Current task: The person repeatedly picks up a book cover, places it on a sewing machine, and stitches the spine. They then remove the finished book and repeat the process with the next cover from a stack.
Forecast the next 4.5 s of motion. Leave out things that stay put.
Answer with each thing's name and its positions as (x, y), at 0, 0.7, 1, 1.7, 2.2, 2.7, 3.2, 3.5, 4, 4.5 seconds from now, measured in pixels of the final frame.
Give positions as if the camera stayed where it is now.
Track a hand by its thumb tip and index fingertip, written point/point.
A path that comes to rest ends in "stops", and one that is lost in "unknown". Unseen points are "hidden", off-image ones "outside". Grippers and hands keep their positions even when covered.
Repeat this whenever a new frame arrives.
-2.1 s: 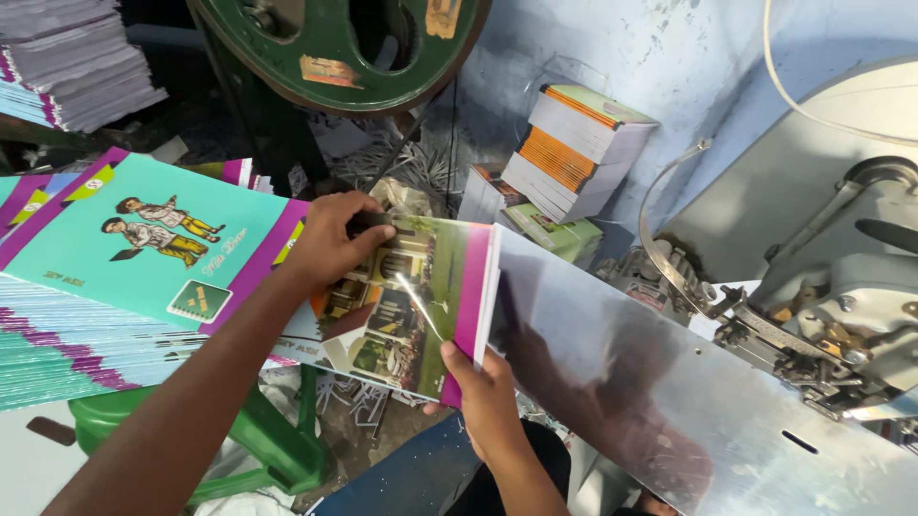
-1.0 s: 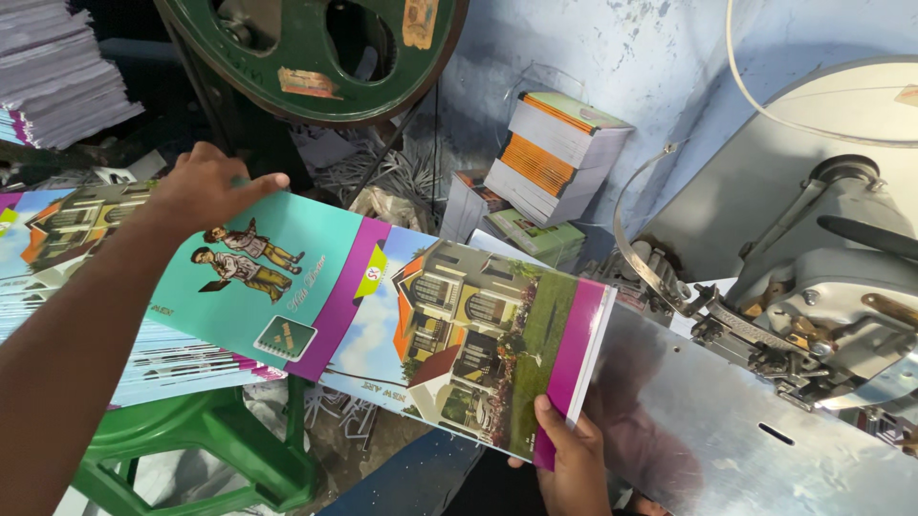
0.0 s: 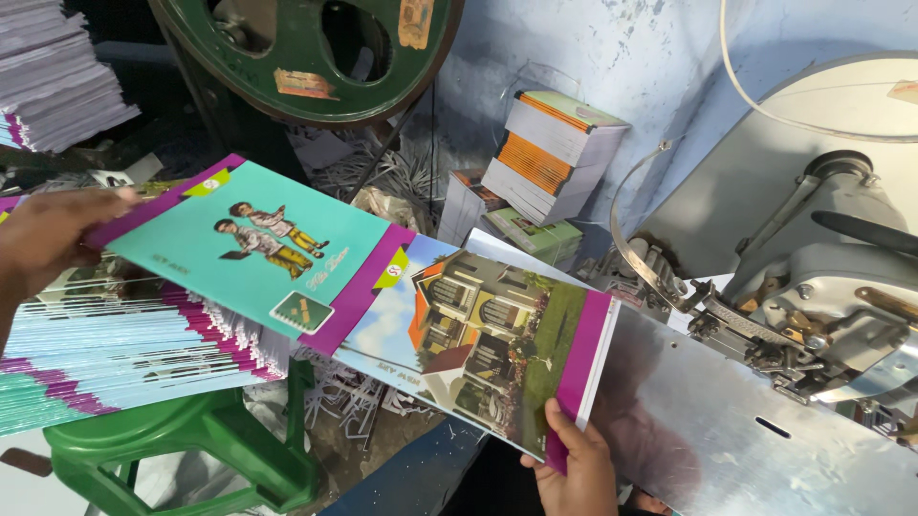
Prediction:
long teal and light-blue book cover with purple bands and inner pages: (359, 291) (370, 282) (358, 291) (361, 293) (376, 242) (396, 253) (433, 284) (464, 305) (505, 333) (539, 352)
left hand: (121, 199)/(130, 204) (164, 188)/(163, 172) (168, 185)/(165, 173) (181, 167)/(178, 154) (198, 118)/(193, 105) (248, 129)/(246, 118) (316, 158)/(317, 149) (356, 181)/(359, 174) (401, 206)/(404, 199) (432, 219)/(433, 213)
right hand: (556, 404)/(545, 391) (610, 409)/(589, 377) (583, 429)/(584, 408) (591, 431)/(580, 403) (598, 367)/(587, 346) (600, 353)/(586, 335) (627, 345)/(622, 370) (662, 369)/(668, 410) (723, 403)/(728, 454) (770, 439)/(802, 473)

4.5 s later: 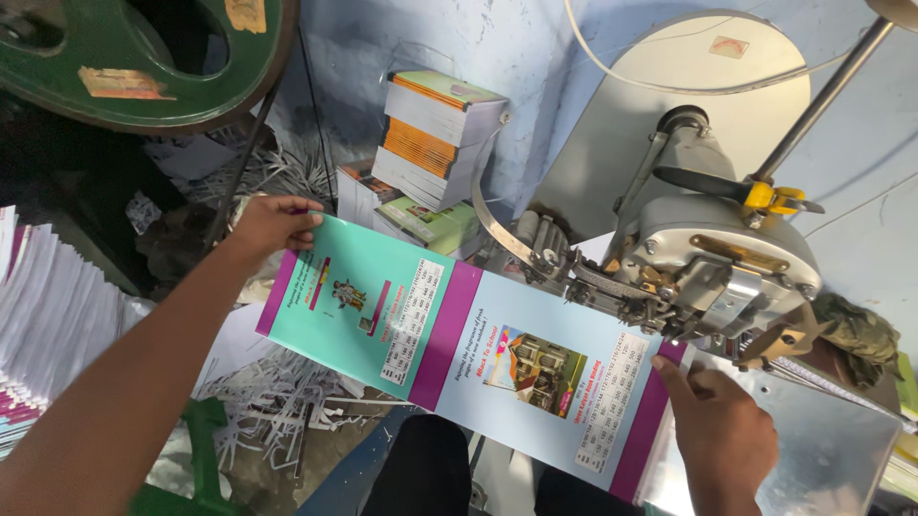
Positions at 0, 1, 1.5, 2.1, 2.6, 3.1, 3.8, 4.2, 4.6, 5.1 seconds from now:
long teal and light-blue book cover with purple bands and inner pages: (446, 335) (462, 343) (465, 346) (512, 367) (530, 374) (536, 375) (575, 390) (589, 396) (597, 400) (637, 417)
left hand: (317, 219)/(319, 211) (331, 226)/(333, 216) (331, 227)/(334, 216) (374, 249)/(370, 230) (390, 254)/(386, 234) (394, 256)/(389, 237) (427, 266)/(422, 245) (440, 271)/(437, 249) (437, 290)/(425, 252) (460, 314)/(466, 286)
right hand: (659, 371)/(689, 395) (674, 383)/(697, 342) (680, 386)/(705, 343) (741, 402)/(767, 367) (761, 411)/(787, 379) (757, 394)/(779, 376) (689, 390)/(707, 349) (706, 392)/(730, 360) (715, 392)/(738, 378) (664, 384)/(691, 345)

